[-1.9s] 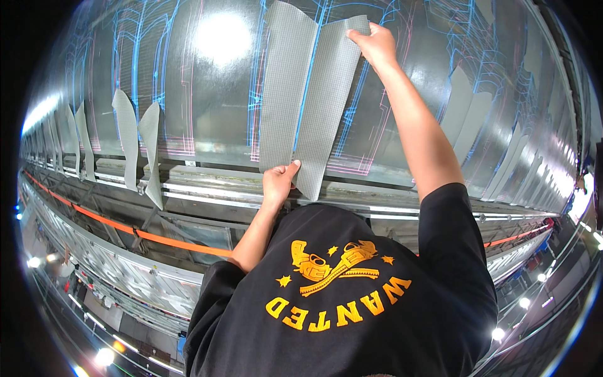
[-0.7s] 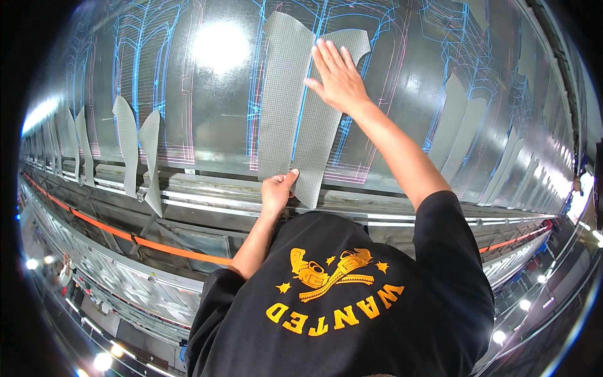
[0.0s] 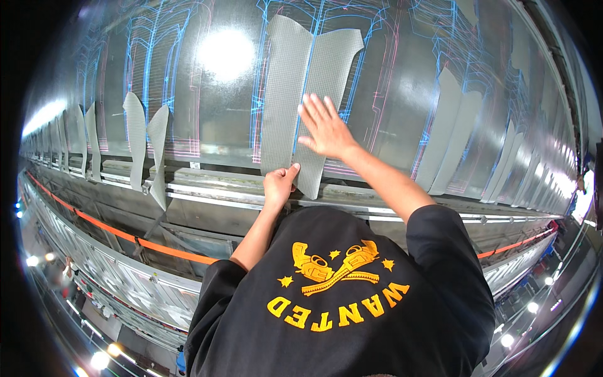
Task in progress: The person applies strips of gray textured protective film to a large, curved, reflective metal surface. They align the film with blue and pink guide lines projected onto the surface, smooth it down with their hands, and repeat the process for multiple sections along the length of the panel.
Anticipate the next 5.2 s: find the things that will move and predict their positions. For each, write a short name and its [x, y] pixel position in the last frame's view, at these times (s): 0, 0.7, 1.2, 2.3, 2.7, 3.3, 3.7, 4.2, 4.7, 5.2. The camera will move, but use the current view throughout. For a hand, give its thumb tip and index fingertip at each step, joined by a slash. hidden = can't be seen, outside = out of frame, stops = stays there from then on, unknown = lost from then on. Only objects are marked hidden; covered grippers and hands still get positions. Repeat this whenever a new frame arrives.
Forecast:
gray textured strip: [158, 153] [158, 153] [158, 153] [158, 153] [158, 153] [165, 158] [156, 164] [168, 154] [168, 177] [186, 189]
left hand: [297, 166]/[295, 178] [301, 165]/[274, 142] [310, 175]/[271, 147] outside outside [115, 225]/[118, 220] [134, 155]/[135, 156] [120, 149]/[123, 150] [126, 150]/[119, 142] [153, 144]/[152, 128]
right hand: [300, 138]/[302, 105] [307, 178]/[300, 165] [313, 73]/[326, 45] [303, 158]/[311, 143] [203, 198]/[205, 190] [171, 141]/[181, 146] [170, 146]/[174, 145] [189, 141]/[193, 143] [199, 161]/[211, 152] [223, 186]/[236, 171]

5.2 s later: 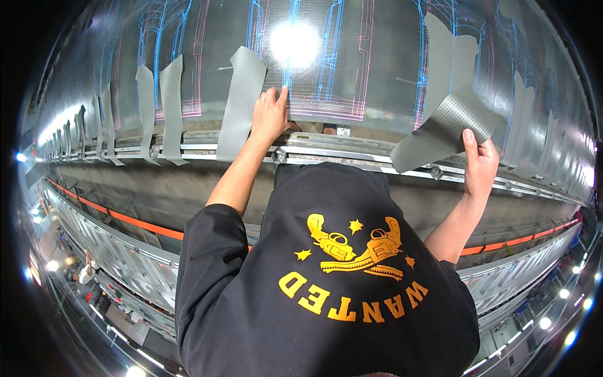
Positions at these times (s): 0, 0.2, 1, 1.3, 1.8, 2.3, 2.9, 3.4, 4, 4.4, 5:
gray textured strip: [445, 129] [440, 122] [439, 104] [438, 101] [437, 103] [434, 102] [430, 96] [363, 85] [317, 56] [309, 47] [310, 48]
left hand: [283, 108]/[284, 89] [279, 112]/[281, 96] [300, 106]/[288, 93] [303, 103]/[291, 77] [305, 131]/[293, 106] [305, 126]/[292, 117] [299, 121]/[288, 105] [337, 135]/[332, 127] [300, 116]/[302, 121] [294, 113]/[296, 122] [292, 116]/[290, 129]
right hand: [466, 131]/[464, 123] [463, 122]/[460, 115] [452, 112]/[449, 104] [449, 110]/[446, 104] [443, 113]/[440, 107] [441, 110]/[437, 105] [435, 110]/[431, 100] [385, 72]/[380, 57] [336, 3]/[337, 5] [329, 0]/[335, 5] [328, 2]/[335, 7]

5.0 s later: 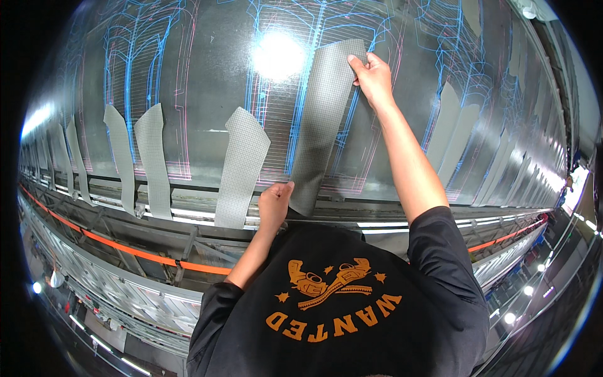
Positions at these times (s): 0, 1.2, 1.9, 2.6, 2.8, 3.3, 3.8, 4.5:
gray textured strip: [322, 121] [319, 129] [319, 128] [316, 132] [316, 132] [317, 133] [313, 146] [320, 131]
right hand: [348, 56]/[353, 60] [347, 55]/[352, 62] [352, 56]/[361, 51] [306, 80]/[314, 55] [304, 80]/[314, 54] [306, 78]/[314, 50] [300, 116]/[303, 88] [328, 77]/[341, 48]

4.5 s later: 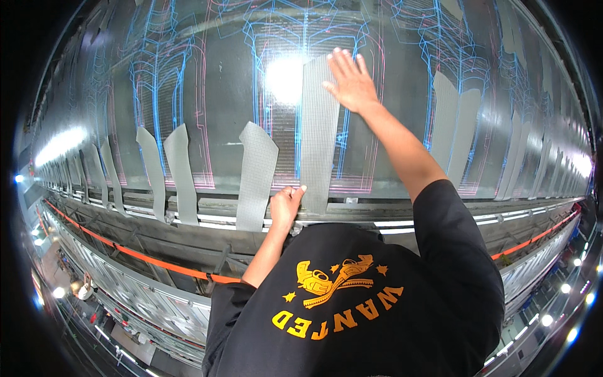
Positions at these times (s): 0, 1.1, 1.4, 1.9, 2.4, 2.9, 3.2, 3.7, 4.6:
gray textured strip: [256, 175] [260, 169] [271, 179] [266, 179] [223, 178] [231, 193] [241, 148] [277, 157] [277, 139]
left hand: [303, 188]/[294, 200] [250, 197]/[238, 188] [257, 193]/[260, 191] [258, 189]/[252, 187] [206, 165]/[214, 157] [211, 188]/[221, 175] [213, 116]/[217, 104] [256, 82]/[266, 76] [291, 65]/[284, 59]
right hand: [321, 87]/[327, 59] [316, 198]/[305, 176] [262, 223]/[278, 201] [261, 209]/[264, 208] [281, 202]/[293, 197] [287, 205]/[295, 203] [251, 211]/[262, 214] [290, 201]/[293, 198] [292, 196]/[287, 194]

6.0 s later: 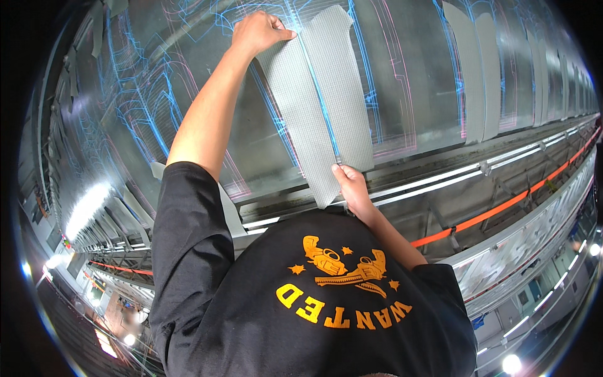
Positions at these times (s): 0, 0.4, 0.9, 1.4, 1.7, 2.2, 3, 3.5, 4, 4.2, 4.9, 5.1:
gray textured strip: [301, 113] [302, 110] [304, 112] [305, 111] [305, 112] [306, 113] [304, 109] [305, 101] stops
left hand: [293, 37]/[279, 35] [287, 35]/[274, 34] [286, 33]/[273, 32] [286, 33]/[273, 31] [286, 34]/[274, 31] [293, 36]/[274, 10] [303, 67]/[288, 39] [335, 173]/[326, 136] [321, 157]/[321, 133] [323, 175]/[310, 148] [210, 236]/[212, 229] [188, 233]/[190, 227]
right hand: [335, 166]/[329, 173] [337, 169]/[332, 179] [338, 168]/[334, 179] [338, 167]/[335, 180] [339, 166]/[335, 179] [338, 166]/[337, 180] [324, 190]/[327, 181] [345, 180]/[351, 175] [338, 188]/[351, 164] [334, 186]/[345, 164] [266, 222]/[269, 217] [226, 230]/[229, 224]

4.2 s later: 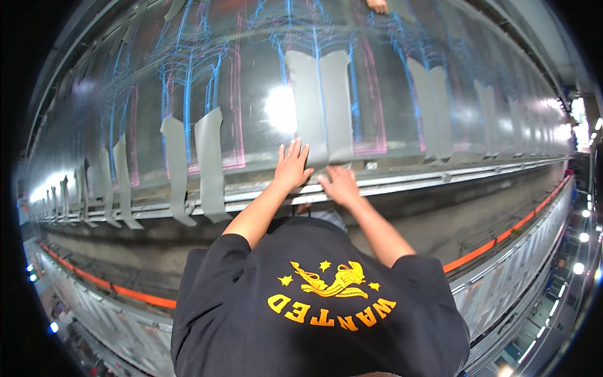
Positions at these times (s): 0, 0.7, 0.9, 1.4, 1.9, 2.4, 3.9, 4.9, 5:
gray textured strip: [210, 163] [210, 163] [210, 163] [210, 163] [211, 161] [206, 151] [210, 127] stops
left hand: [310, 171]/[306, 145] [190, 200]/[193, 198] [166, 196]/[170, 194] [194, 195]/[197, 191] [217, 188]/[206, 177] [200, 180]/[207, 176] [204, 178]/[209, 185] stops
right hand: [319, 180]/[329, 168] [251, 197]/[254, 197] [207, 200]/[211, 199] [226, 136]/[239, 132] [211, 104]/[215, 109] [216, 104]/[217, 110] [208, 82]/[217, 82] stops

